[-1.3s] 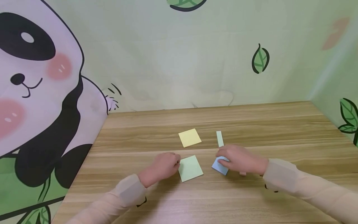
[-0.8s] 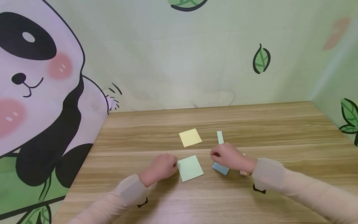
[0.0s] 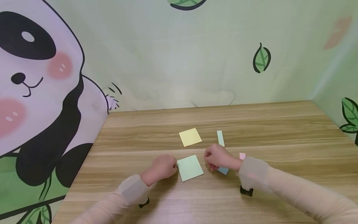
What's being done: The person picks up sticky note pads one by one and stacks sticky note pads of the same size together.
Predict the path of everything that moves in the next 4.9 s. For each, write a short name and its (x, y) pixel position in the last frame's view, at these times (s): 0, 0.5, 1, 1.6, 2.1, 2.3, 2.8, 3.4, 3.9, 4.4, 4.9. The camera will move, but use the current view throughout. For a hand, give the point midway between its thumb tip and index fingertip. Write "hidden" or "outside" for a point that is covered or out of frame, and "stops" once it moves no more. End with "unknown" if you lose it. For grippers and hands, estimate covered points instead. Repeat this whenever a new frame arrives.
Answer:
left hand: (171, 165) (171, 164) (173, 164) (174, 163) (176, 164) (176, 164) (177, 165) (175, 154) (178, 148) (178, 146) (179, 145)
right hand: (203, 157) (201, 161) (199, 161) (200, 162) (200, 164) (201, 165) (201, 166) (200, 153) (202, 140) (199, 137) (197, 136)

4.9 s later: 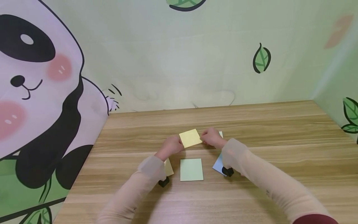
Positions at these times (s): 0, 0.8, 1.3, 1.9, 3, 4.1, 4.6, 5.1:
left hand: (179, 146) (179, 146) (179, 146) (177, 138) (179, 137) (190, 132) (193, 133) (194, 132)
right hand: (197, 136) (196, 136) (199, 137) (199, 136) (199, 136) (214, 143) (212, 148) (213, 150)

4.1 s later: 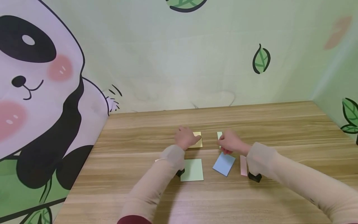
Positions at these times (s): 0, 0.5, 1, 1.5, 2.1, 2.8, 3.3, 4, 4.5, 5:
yellow square sticky note pad: (194, 140) (195, 140) (196, 141) (196, 142) (195, 142) (195, 142) (193, 143) (190, 146) (190, 152) (189, 158)
left hand: (191, 132) (193, 133) (194, 132) (194, 134) (193, 133) (195, 132) (193, 132) (192, 134) (193, 138) (193, 145)
right hand: (214, 143) (212, 149) (213, 150) (214, 151) stops

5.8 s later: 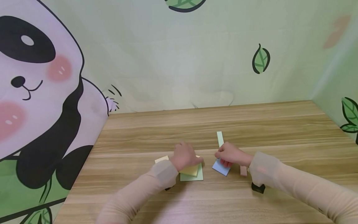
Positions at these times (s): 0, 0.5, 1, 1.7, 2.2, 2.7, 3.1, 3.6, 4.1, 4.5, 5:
left hand: (192, 151) (191, 154) (190, 154) (171, 162) (171, 166) (173, 168) (173, 161) (174, 159) (181, 159) (188, 171) (189, 171)
right hand: (213, 155) (210, 156) (206, 159) (201, 165) (200, 166) (200, 165) (200, 163) (199, 160) (197, 152) (193, 148) (193, 150)

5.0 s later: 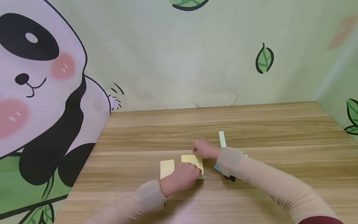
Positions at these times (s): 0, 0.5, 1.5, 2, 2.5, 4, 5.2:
left hand: (190, 171) (190, 170) (181, 169) (182, 168) (182, 169) (179, 159) (178, 166)
right hand: (194, 149) (194, 151) (190, 150) (187, 151) (188, 151) (199, 149) (200, 159)

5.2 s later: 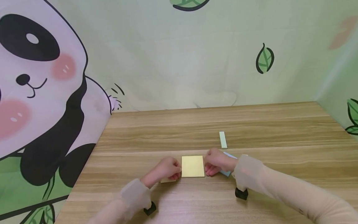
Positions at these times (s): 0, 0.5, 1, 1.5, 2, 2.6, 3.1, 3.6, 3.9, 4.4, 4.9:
left hand: (178, 166) (179, 168) (178, 166) (185, 168) (201, 167) (209, 164) (212, 166) (211, 165) (208, 159) stops
right hand: (201, 159) (201, 162) (210, 159) (222, 157) (227, 157) (229, 158) (228, 159) (227, 157) (226, 154) stops

